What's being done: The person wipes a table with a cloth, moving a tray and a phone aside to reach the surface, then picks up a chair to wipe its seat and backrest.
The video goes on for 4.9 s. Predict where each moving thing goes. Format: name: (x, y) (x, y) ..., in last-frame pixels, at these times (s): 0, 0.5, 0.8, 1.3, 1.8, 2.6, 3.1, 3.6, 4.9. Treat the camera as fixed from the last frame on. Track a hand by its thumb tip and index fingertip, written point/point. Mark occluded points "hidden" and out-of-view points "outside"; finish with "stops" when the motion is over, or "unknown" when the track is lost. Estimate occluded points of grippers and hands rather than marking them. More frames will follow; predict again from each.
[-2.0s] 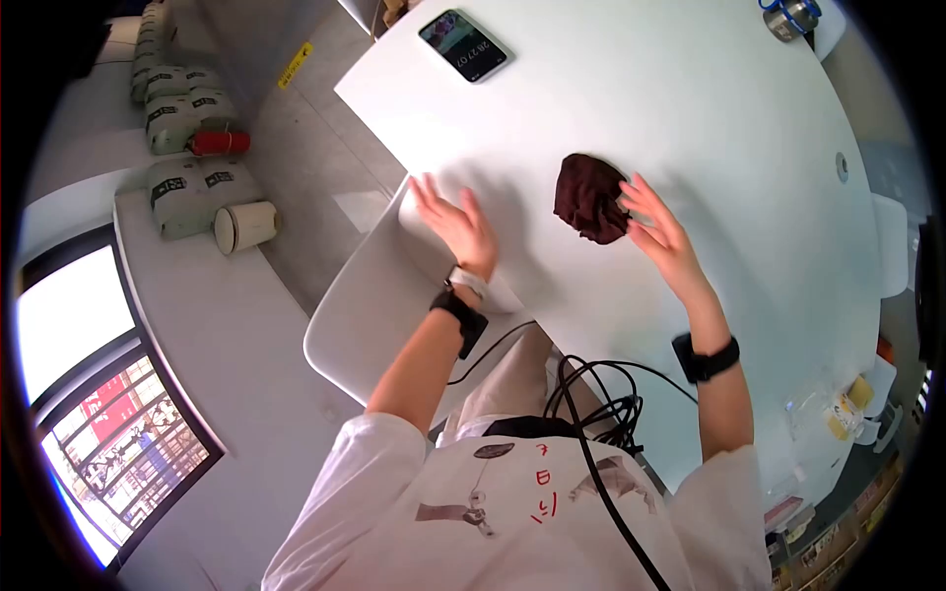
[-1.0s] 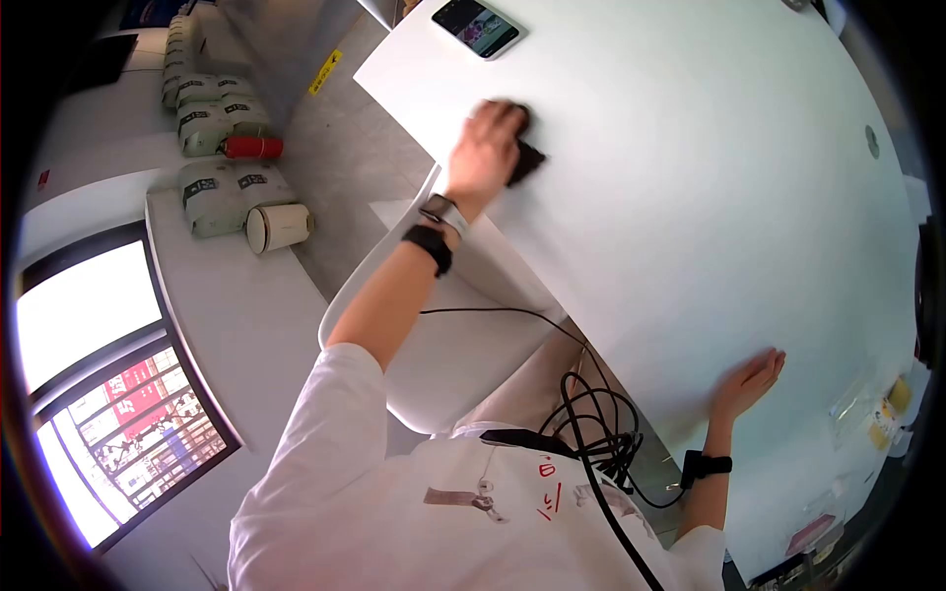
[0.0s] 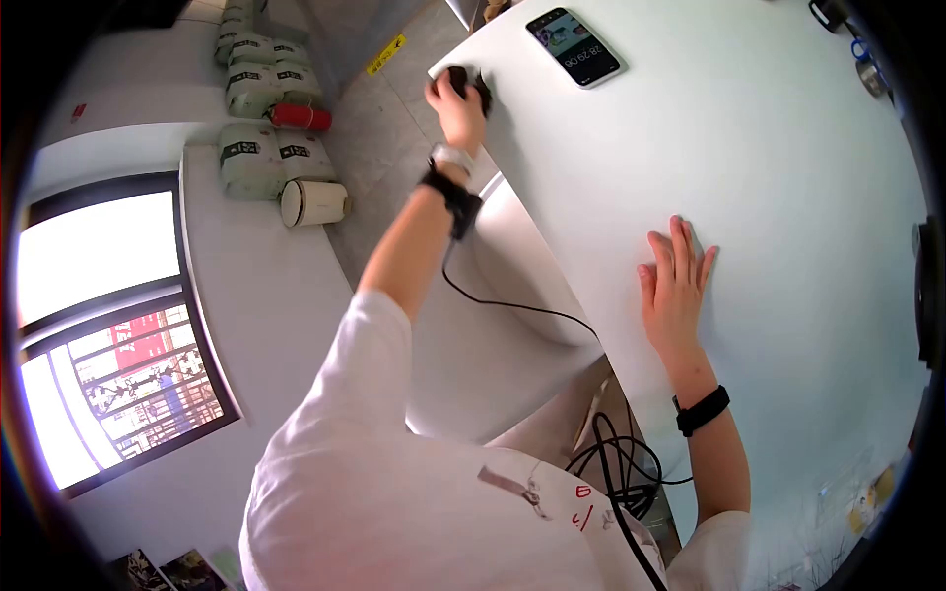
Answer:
dark maroon cloth: (470, 89) (459, 72) (551, 230) (476, 67) (509, 113) (478, 79) (593, 218) (556, 168) (627, 285)
left hand: (471, 87)/(446, 68) (447, 66)/(422, 69) (546, 220)/(513, 201) (478, 58)/(469, 34) (507, 113)/(518, 85) (474, 68)/(476, 46) (590, 225)/(617, 199) (556, 167)/(565, 132) (617, 294)/(649, 263)

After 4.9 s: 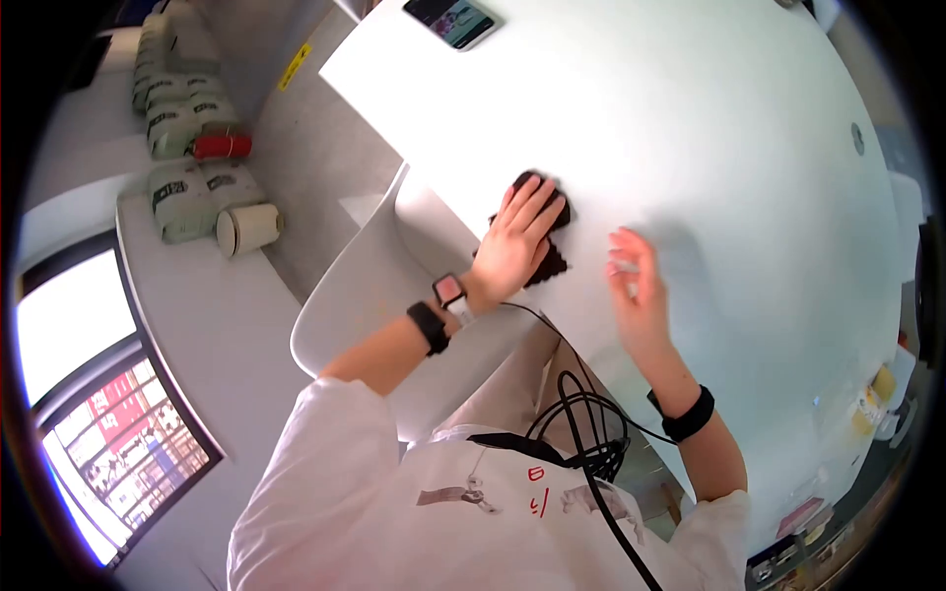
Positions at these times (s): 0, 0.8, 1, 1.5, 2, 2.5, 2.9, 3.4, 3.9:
dark maroon cloth: (541, 228) (741, 104) (627, 210) (621, 230) (826, 171) (641, 212) (642, 221) (651, 251) (634, 211)
left hand: (535, 239)/(560, 201) (466, 172)/(433, 157) (475, 173)/(442, 155) (474, 170)/(440, 154) (477, 170)/(421, 156) (476, 172)/(426, 156) stops
right hand: (609, 266)/(616, 235) (717, 114)/(721, 102) (616, 243)/(609, 226) (606, 253)/(601, 236) (816, 162)/(822, 157) (638, 239)/(626, 219) (638, 248)/(627, 220) (640, 271)/(638, 248) (636, 240)/(623, 217)

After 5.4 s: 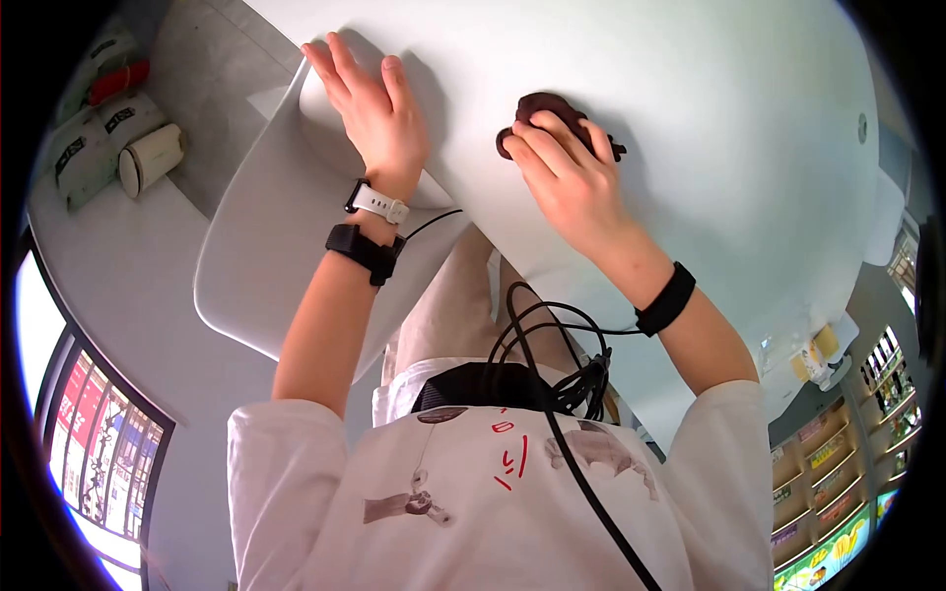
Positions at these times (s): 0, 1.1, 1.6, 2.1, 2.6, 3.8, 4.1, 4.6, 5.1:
dark maroon cloth: (553, 124) (564, 241) (489, 187) (489, 203) (489, 216) (616, 357) (747, 283) (603, 333) (630, 292)
right hand: (529, 158)/(520, 143) (548, 261)/(533, 250) (476, 214)/(459, 198) (280, 41)/(278, 33) (492, 234)/(466, 227) (587, 364)/(584, 352) (732, 286)/(743, 275) (589, 354)/(578, 344) (612, 302)/(616, 284)

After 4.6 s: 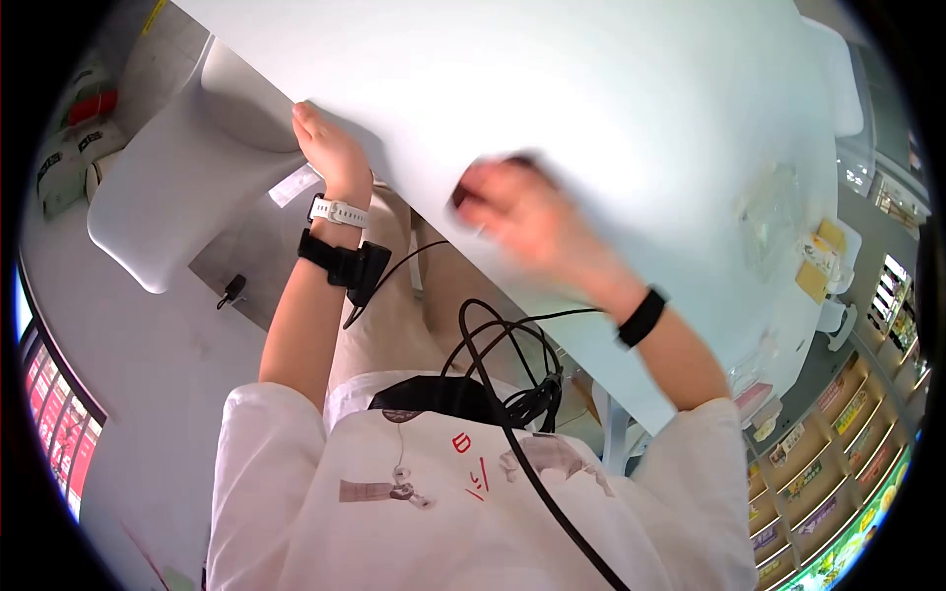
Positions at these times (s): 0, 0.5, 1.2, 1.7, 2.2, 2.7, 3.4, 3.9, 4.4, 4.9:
dark maroon cloth: (500, 180) (511, 107) (532, 4) outside (449, 58) outside outside outside outside outside
left hand: (295, 108)/(316, 99) (295, 107)/(326, 106) (301, 115)/(327, 111) (286, 92)/(291, 85) (240, 13)/(244, 18) (244, 4)/(246, 11) (240, 8)/(241, 19) (244, 11)/(242, 25) (243, 5)/(244, 19) (243, 7)/(246, 16)
right hand: (491, 218)/(470, 203) (493, 128)/(489, 100) (513, 24)/outside outside (450, 73)/(433, 43) outside outside outside outside outside

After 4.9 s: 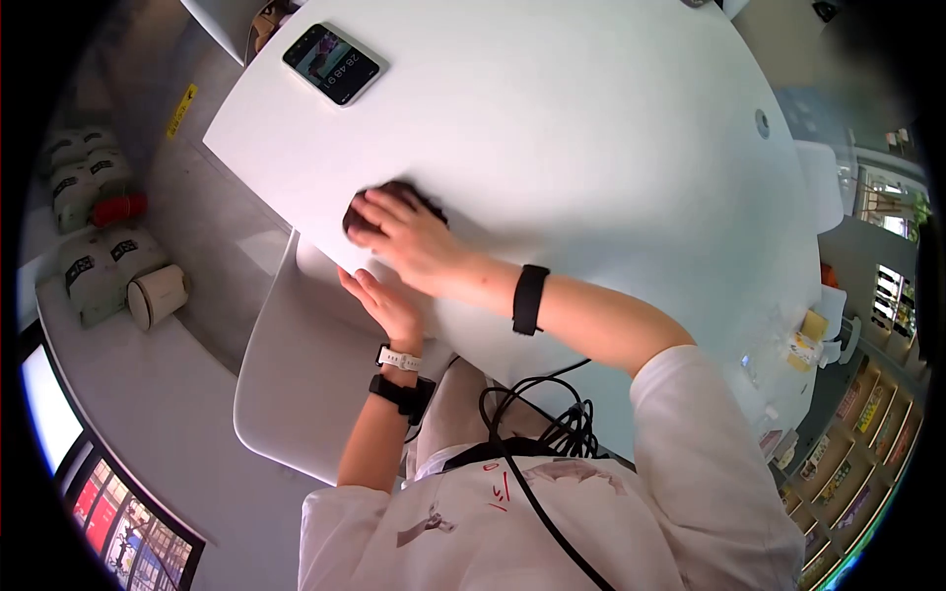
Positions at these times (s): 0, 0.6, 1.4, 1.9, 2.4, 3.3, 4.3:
dark maroon cloth: (392, 211) (457, 100) (418, 285) (584, 416) (659, 473) (577, 413) (424, 408)
white plastic chair: (303, 369) (303, 369) (303, 369) (303, 369) (303, 369) (303, 369) (273, 386)
left hand: (355, 272)/(343, 258) (357, 273)/(342, 260) (308, 330)/(307, 302) (440, 357)/(423, 329) (497, 372)/(470, 349) (491, 377)/(480, 350) (231, 448)/(238, 441)
right hand: (389, 228)/(368, 212) (440, 117)/(427, 100) (402, 322)/(405, 315) (568, 436)/(567, 431) (658, 480)/(659, 475) (555, 440)/(549, 437) (415, 404)/(420, 376)

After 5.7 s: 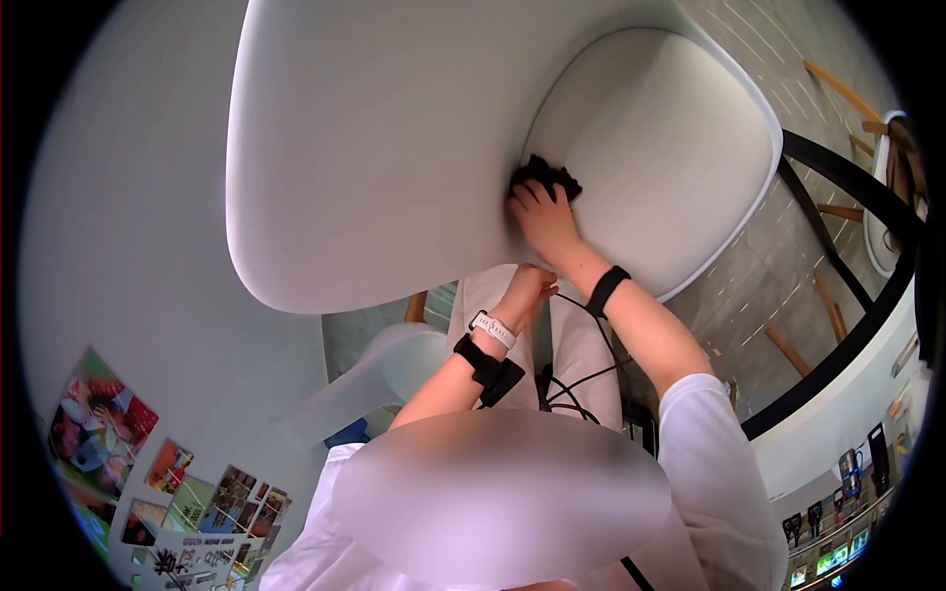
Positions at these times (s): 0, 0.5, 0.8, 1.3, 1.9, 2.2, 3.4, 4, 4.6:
dark maroon cloth: (544, 180) (641, 164) (589, 77) (610, 92) (554, 201) (647, 30) (560, 117) (589, 281) (541, 140)
white plastic chair: (495, 148) (502, 155) (486, 165) (493, 165) (498, 158) (488, 166) (489, 169) (509, 157) (482, 175)
left hand: (553, 273)/(554, 275) (536, 253)/(541, 260) (535, 251)/(539, 258) (538, 252)/(540, 257) (539, 262)/(539, 259) (535, 262)/(536, 258) (541, 256)/(544, 260) (553, 269)/(547, 267) (540, 254)/(546, 259)
right hand: (527, 219)/(518, 203) (646, 166)/(640, 144) (591, 90)/(594, 73) (605, 118)/(601, 100) (569, 195)/(557, 180) (643, 39)/(644, 28) (552, 132)/(541, 120) (598, 275)/(581, 264) (541, 155)/(537, 132)

